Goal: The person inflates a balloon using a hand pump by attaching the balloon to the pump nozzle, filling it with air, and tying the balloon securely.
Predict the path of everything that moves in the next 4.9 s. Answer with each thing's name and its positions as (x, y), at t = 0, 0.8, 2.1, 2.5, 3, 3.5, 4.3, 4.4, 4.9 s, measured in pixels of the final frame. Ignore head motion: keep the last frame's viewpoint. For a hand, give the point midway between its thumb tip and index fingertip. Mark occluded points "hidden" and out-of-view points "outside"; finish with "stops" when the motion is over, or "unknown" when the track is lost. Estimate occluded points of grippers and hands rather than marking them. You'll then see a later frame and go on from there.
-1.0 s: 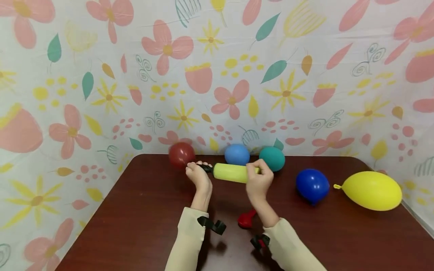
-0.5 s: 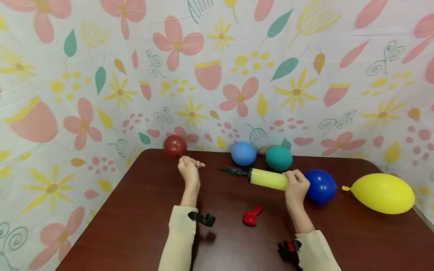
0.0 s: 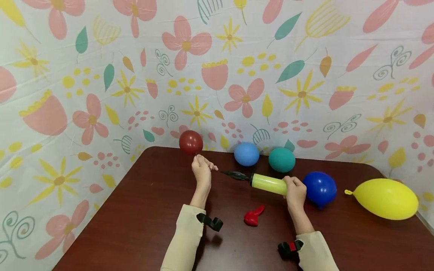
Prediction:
dark red inflated balloon: (191, 142) (208, 141) (233, 143) (233, 144) (232, 147) (231, 151) (216, 144) (224, 145) (236, 148)
yellow-green hand pump: (268, 184) (270, 183) (282, 180) stops
left hand: (209, 157) (225, 161) (247, 166) (249, 167) (250, 167) (253, 166) (239, 156) (243, 160) (250, 164)
right hand: (292, 181) (292, 180) (244, 168) (246, 169) (249, 170) (250, 167) (257, 167) (258, 166) (262, 165)

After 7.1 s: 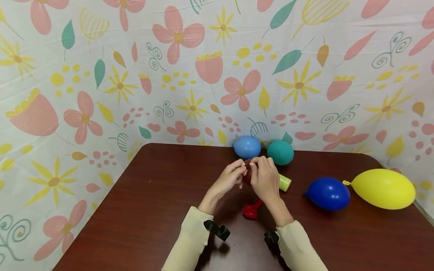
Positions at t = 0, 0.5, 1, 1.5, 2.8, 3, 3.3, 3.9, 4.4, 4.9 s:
dark red inflated balloon: (249, 170) (247, 177) (253, 180) (249, 179) (249, 168) (250, 166) (249, 168) (250, 175) stops
left hand: (252, 171) (251, 173) (255, 172) (249, 172) (248, 167) (245, 166) (244, 165) (248, 168) stops
right hand: (259, 163) (252, 164) (256, 163) (250, 169) (252, 164) (249, 164) (246, 166) (249, 168) stops

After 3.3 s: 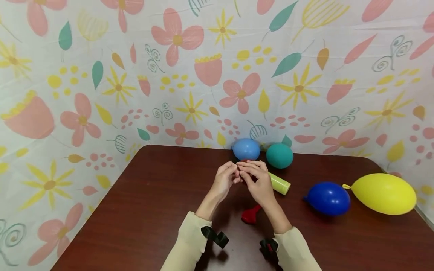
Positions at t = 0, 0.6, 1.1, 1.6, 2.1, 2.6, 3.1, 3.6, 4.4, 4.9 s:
dark red inflated balloon: (248, 172) (249, 178) (248, 179) (250, 177) (249, 179) (254, 186) (252, 187) (253, 191) (247, 191) (248, 190)
left hand: (243, 169) (247, 171) (245, 172) (246, 170) (252, 174) (255, 174) (252, 174) (254, 177) (249, 174) (250, 175)
right hand: (245, 170) (248, 171) (247, 171) (250, 169) (254, 167) (255, 167) (254, 171) stops

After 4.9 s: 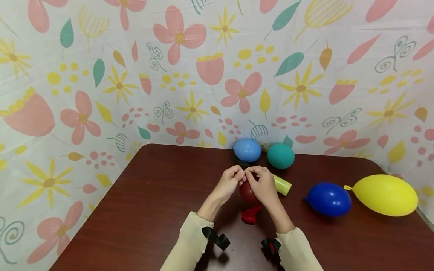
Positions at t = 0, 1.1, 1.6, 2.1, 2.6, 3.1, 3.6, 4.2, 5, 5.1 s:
dark red inflated balloon: (249, 190) (246, 190) (248, 191) (247, 192) (250, 196) (244, 188) (247, 187) (249, 177) (248, 187) (247, 187)

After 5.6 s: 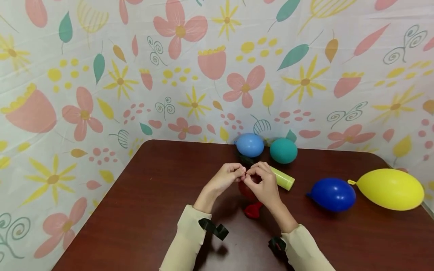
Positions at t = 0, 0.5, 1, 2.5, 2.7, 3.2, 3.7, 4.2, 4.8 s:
dark red inflated balloon: (248, 187) (248, 187) (251, 184) (222, 139) (242, 148) (254, 179) (259, 186) (255, 184) (254, 186)
left hand: (252, 173) (253, 174) (255, 173) (238, 158) (248, 167) (257, 173) (261, 170) stops
right hand: (253, 176) (255, 174) (257, 172) (250, 171) (253, 169) (259, 168) (261, 165) (260, 167) (258, 170)

